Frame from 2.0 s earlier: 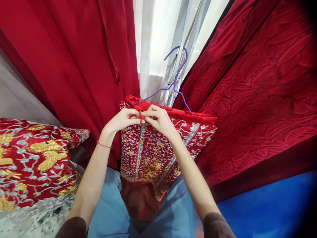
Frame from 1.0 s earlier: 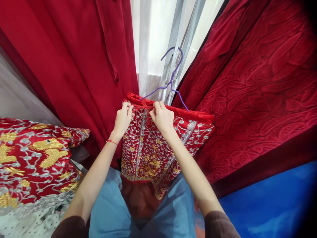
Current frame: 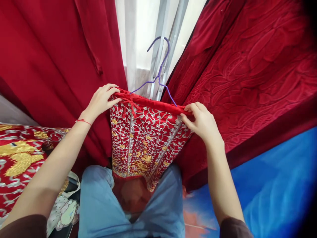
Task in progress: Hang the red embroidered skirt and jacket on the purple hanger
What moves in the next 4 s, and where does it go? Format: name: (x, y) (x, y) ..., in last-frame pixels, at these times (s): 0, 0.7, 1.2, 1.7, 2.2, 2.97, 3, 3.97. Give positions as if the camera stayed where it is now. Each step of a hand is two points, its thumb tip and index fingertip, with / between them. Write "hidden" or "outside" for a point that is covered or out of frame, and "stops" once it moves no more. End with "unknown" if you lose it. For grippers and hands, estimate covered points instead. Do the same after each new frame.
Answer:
red embroidered skirt: (146, 138) (143, 133) (142, 138) (140, 131) (143, 133) stops
left hand: (121, 100)/(121, 93) (110, 81)/(103, 83) (110, 94)/(109, 92) (103, 87)/(102, 93) (110, 94)/(109, 91) (109, 87)/(108, 95) (110, 87)/(109, 96) (110, 98)/(106, 94)
right hand: (182, 114)/(184, 110) (182, 108)/(180, 109) (176, 111)/(176, 110) (176, 104)/(176, 108) (181, 118)/(181, 120) (182, 110)/(181, 103) (181, 110)/(183, 101) (169, 116)/(170, 101)

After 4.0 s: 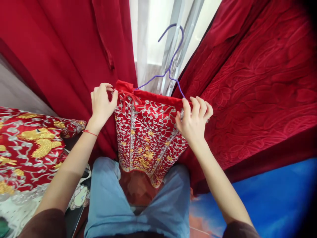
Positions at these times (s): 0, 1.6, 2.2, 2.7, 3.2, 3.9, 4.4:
red and gold embroidered jacket: (32, 145) outside (103, 157) (151, 171) (148, 137) (147, 164) (144, 175)

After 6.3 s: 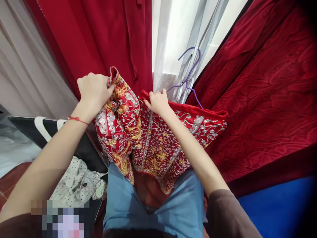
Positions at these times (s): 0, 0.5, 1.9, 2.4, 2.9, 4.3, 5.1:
red and gold embroidered jacket: (118, 126) (120, 127) (164, 99) (164, 99) (156, 91) (172, 97) (163, 86)
left hand: (117, 83)/(107, 85) (134, 85)/(127, 84) (177, 100)/(168, 96) (173, 97)/(166, 96) (165, 86)/(159, 86) (172, 97)/(163, 94) (146, 68)/(141, 71)
right hand: (145, 99)/(150, 97) (143, 110)/(147, 108) (182, 94)/(184, 107) unknown

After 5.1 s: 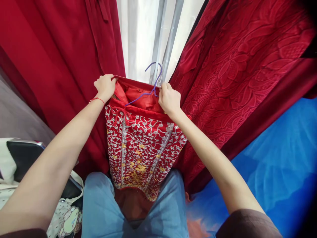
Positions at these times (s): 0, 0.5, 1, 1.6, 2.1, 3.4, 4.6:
red and gold embroidered jacket: (136, 94) (137, 99) (135, 100) (107, 106) (102, 119) (147, 101) (123, 144)
left hand: (118, 77)/(114, 80) (109, 100)/(108, 93) (112, 99)/(106, 104) (87, 86)/(80, 91) (98, 100)/(79, 100) (126, 105)/(125, 104) (156, 126)/(151, 123)
right hand: (162, 89)/(160, 89) (161, 90)/(159, 88) (161, 90)/(159, 89) (162, 91)/(160, 88) (165, 94)/(165, 90) (169, 90)/(170, 89) (174, 93)/(175, 93)

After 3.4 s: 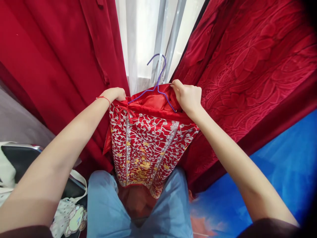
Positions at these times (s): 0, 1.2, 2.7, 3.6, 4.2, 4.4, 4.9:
red and gold embroidered jacket: (149, 99) (124, 146) (111, 135) (108, 133) (106, 134) (107, 135) (113, 138)
left hand: (126, 103)/(125, 102) (159, 126)/(154, 123) unknown
right hand: (173, 86)/(173, 85) (179, 89)/(179, 89) (178, 116)/(176, 115) (191, 109)/(190, 104) (190, 113)/(193, 108) (203, 114)/(204, 110) (200, 129)/(200, 135)

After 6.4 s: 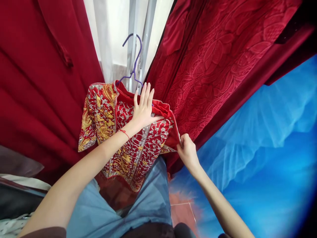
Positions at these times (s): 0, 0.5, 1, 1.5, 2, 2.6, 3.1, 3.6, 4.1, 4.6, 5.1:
red embroidered skirt: (139, 142) (139, 140) (140, 145) (143, 142) (142, 142) (132, 141) (132, 139) stops
red and gold embroidered jacket: (103, 114) (100, 113) (100, 113) (106, 115) (187, 142) (153, 132) (156, 127) (152, 132) (157, 127) (157, 115) (155, 113)
purple hanger: (134, 72) (134, 71) (134, 73) (135, 73) (134, 71) (135, 71) (135, 71) (135, 71) (134, 71) (134, 70) (136, 62)
left hand: (164, 117)/(156, 90) (165, 114)/(157, 100) (165, 118)/(157, 101) (165, 120)/(158, 105) (165, 113)/(158, 100) (150, 112)/(154, 97) (162, 114)/(155, 119) (152, 108)/(153, 100) (159, 103)/(152, 94) (142, 98)/(144, 86) (148, 88)/(145, 87)
right hand: (179, 144)/(179, 142) (168, 144)/(171, 145) (166, 158)/(164, 159) (199, 129)/(191, 136) (214, 150)/(213, 163) (137, 150)/(137, 147) (139, 140)/(148, 149) (161, 121)/(162, 124) (176, 115)/(174, 126) (161, 129)/(160, 138) (159, 126)/(159, 136)

